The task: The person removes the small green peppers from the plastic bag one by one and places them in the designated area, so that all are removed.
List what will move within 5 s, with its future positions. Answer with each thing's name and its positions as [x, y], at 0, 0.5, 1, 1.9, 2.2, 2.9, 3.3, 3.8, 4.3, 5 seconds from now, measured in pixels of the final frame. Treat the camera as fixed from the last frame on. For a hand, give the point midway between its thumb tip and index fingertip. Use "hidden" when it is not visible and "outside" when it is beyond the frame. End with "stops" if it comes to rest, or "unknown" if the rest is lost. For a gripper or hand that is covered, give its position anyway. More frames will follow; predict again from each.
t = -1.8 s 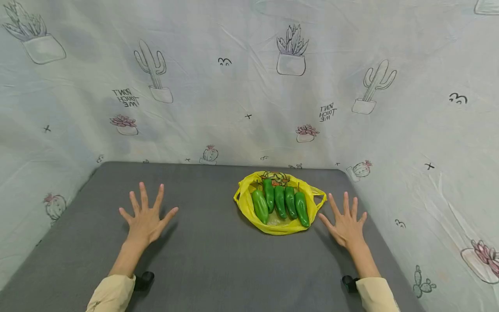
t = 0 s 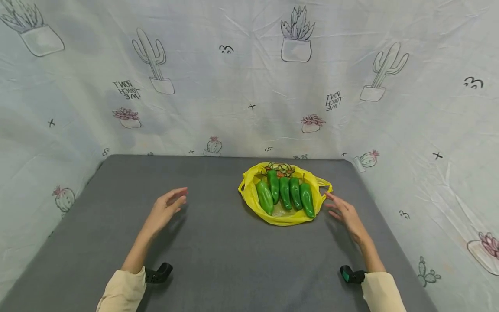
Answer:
light green pepper: [265, 198] [265, 198] [265, 198] [265, 198] [265, 198] [265, 196] [265, 195] [265, 189] [262, 193] [218, 188]
left hand: [183, 194] [195, 194] [214, 192] [250, 187] [261, 189] [261, 190] [264, 191] [262, 189] [259, 192] [215, 185]
right hand: [329, 197] [326, 198] [318, 199] [313, 202] stops

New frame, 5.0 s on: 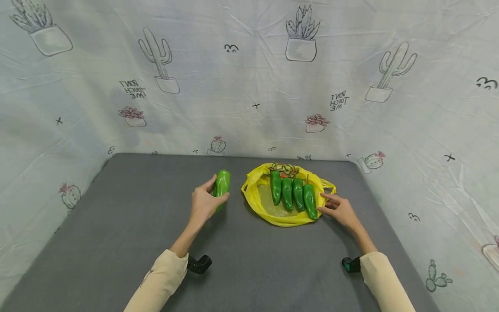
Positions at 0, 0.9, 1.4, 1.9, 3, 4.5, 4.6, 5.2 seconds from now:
light green pepper: [221, 187] [196, 189] [206, 189] [215, 188] stops
left hand: [218, 184] [193, 186] [203, 187] [212, 185] [217, 188] [230, 186] [235, 186] [255, 183]

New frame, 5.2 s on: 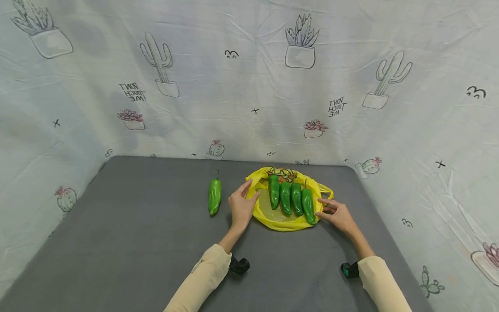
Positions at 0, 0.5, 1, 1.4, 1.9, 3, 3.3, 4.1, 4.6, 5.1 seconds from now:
dark green pepper: [274, 191] [274, 191] [274, 191] [273, 189] [273, 189] [268, 185] [257, 183] [222, 174] [198, 177] [187, 181]
left hand: [254, 186] [267, 186] [272, 188] [269, 190] [270, 191] [265, 187] [254, 186] [217, 179] [193, 181] [182, 186]

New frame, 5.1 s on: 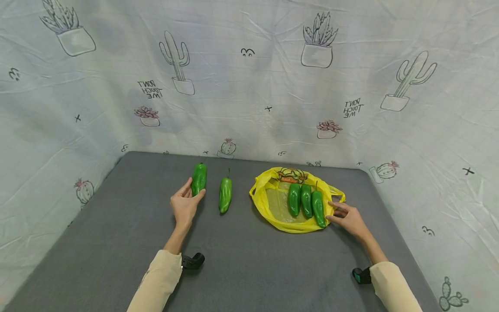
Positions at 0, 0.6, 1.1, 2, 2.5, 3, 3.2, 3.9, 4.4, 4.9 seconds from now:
dark green pepper: [199, 180] [202, 188] [204, 189] stops
left hand: [194, 184] [197, 190] [199, 194] [197, 184] [227, 178] [243, 181] [250, 180] [273, 185] [287, 189] [296, 193]

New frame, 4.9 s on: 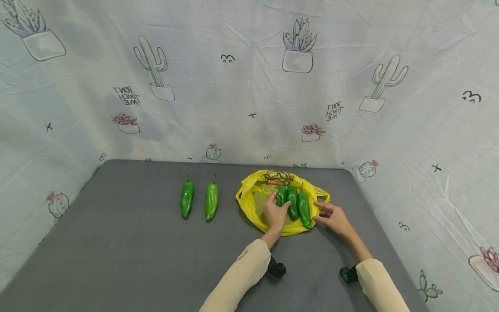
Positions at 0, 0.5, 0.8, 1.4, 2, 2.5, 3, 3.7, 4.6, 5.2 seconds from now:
dark green pepper: [281, 198] [280, 199] [278, 197] [275, 197] [278, 198] [275, 196] [272, 191] [235, 178] [186, 179] [159, 186]
left hand: [282, 196] [279, 198] [276, 197] [273, 197] [278, 203] [275, 206] [270, 195] [233, 181] [183, 182] [154, 189]

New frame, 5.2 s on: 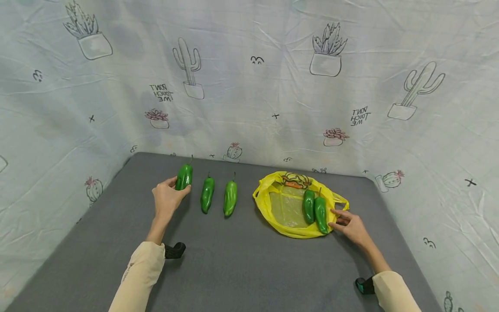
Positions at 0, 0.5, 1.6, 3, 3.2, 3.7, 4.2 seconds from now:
dark green pepper: [183, 179] [184, 184] [185, 188] [188, 191] stops
left hand: [179, 182] [178, 187] [181, 190] [259, 179] [268, 181] [289, 188] [302, 197]

